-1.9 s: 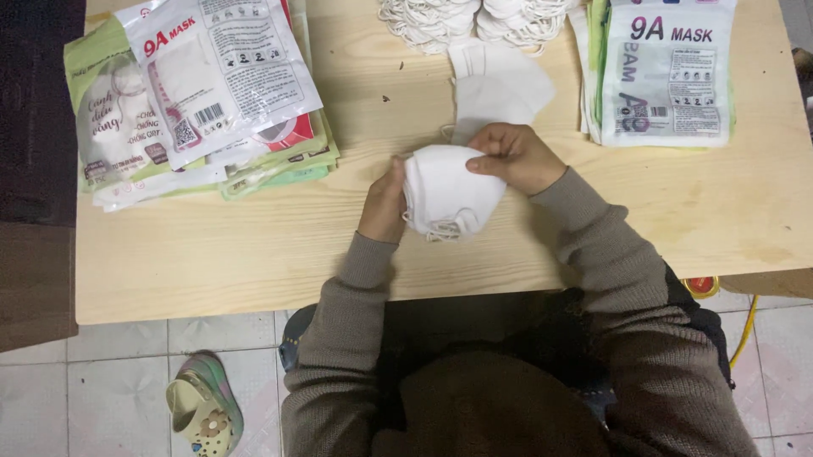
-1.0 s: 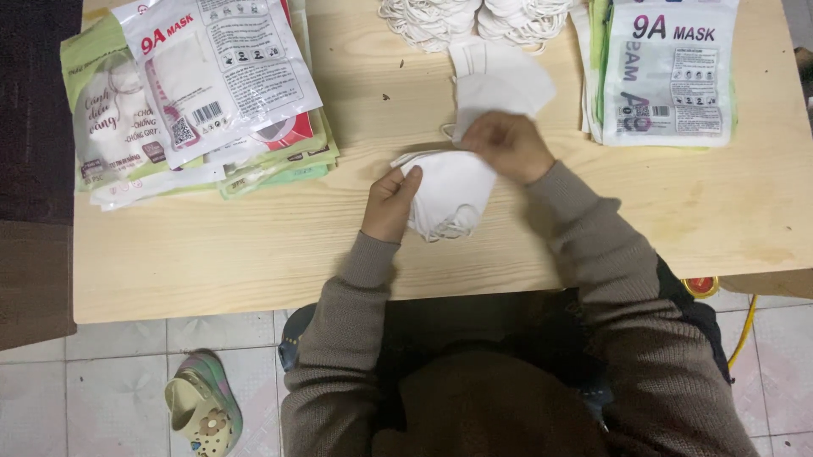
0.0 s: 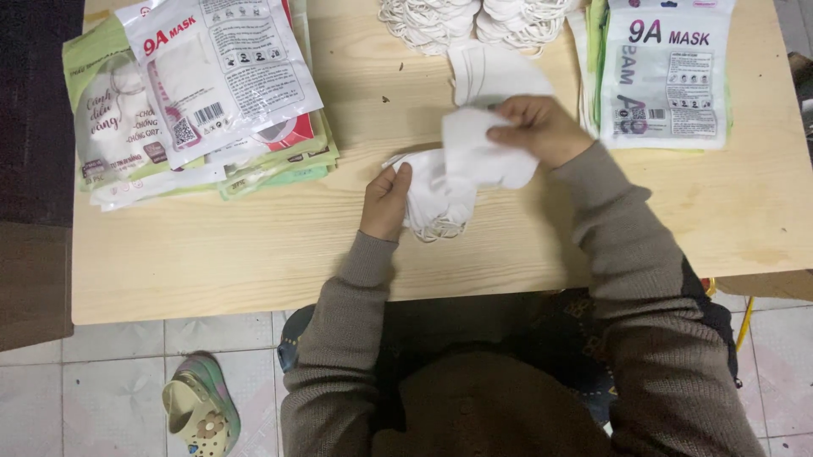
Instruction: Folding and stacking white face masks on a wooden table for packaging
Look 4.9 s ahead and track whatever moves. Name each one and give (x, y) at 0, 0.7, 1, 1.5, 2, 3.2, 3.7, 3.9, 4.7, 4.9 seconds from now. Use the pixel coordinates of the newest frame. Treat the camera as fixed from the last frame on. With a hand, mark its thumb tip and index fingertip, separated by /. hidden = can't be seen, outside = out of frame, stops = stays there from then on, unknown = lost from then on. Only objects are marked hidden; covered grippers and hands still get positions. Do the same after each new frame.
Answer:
small pile of white masks: (495, 74) (495, 74) (497, 77) (495, 125) stops
white face mask: (486, 149) (443, 182) hidden hidden hidden hidden hidden hidden hidden hidden
white face mask: hidden hidden hidden hidden (508, 127) (446, 189) hidden hidden hidden hidden
white face mask: hidden hidden hidden hidden hidden hidden (497, 124) (497, 124) (512, 125) (501, 147)
right hand: (487, 131)/(487, 122) (459, 129)/(480, 76) (473, 103)/(484, 87) (483, 167)/(480, 140) (515, 135)/(536, 94) (484, 138)/(484, 129) (496, 145)/(525, 89) (496, 147)/(528, 94) (544, 107)/(550, 101) (524, 123)/(529, 107)

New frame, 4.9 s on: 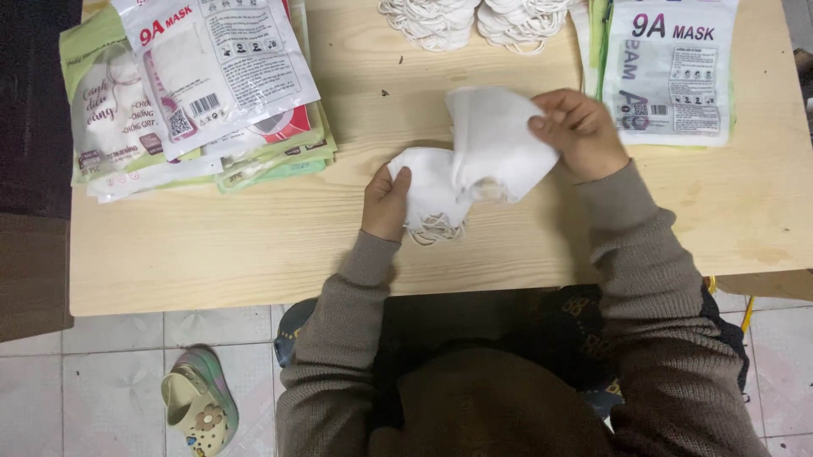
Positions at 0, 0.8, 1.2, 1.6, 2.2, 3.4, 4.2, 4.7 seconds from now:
white face mask: (500, 143) (457, 173) (451, 184) (447, 187) hidden hidden hidden hidden
white face mask: hidden hidden hidden (487, 117) (490, 110) (441, 183) hidden hidden
white face mask: hidden hidden hidden hidden hidden (485, 113) (446, 173) (439, 181)
left hand: (405, 167)/(412, 159) (403, 164)/(408, 154) (398, 161)/(409, 153) (411, 168)/(415, 158) (406, 170)/(409, 158) (408, 170)/(409, 155) (396, 161)/(402, 154) (404, 175)/(368, 133)
right hand: (524, 120)/(529, 104) (487, 137)/(489, 130) (475, 155)/(476, 147) (491, 117)/(500, 100) (522, 91)/(528, 93) (506, 112)/(512, 82) (469, 145)/(471, 138) (500, 117)/(517, 89)

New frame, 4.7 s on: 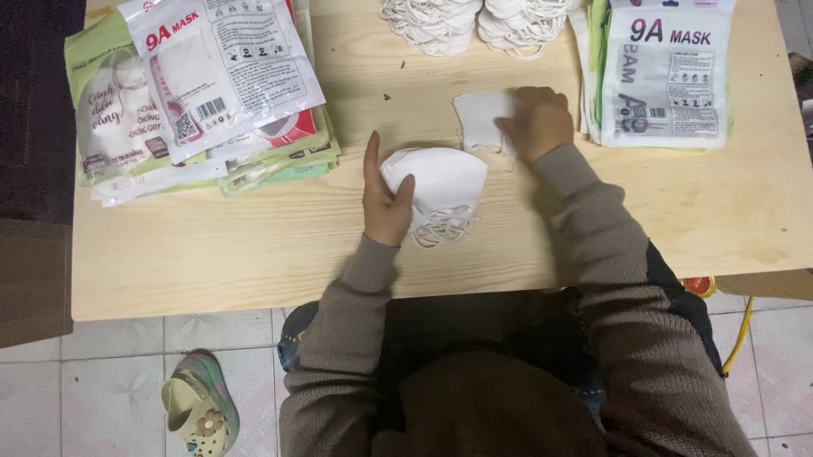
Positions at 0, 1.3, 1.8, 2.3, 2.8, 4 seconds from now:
stack of white face masks: (438, 193) (437, 198) (437, 197) (435, 191) (436, 194) (514, 144)
white face mask: (489, 121) (438, 186) hidden hidden hidden hidden
white face mask: hidden (498, 119) (490, 121) (503, 93) (441, 173) (419, 173)
left hand: (408, 176)/(372, 135) (406, 176)/(414, 174) (408, 177)/(404, 175) (398, 172)/(388, 201) (387, 170)/(403, 181) (383, 169)/(394, 166)
right hand: (502, 119)/(517, 92) (464, 157)/(464, 133) (498, 123)/(517, 97) (524, 92)/(535, 81) (454, 173)/(455, 141) (497, 168)/(494, 140)

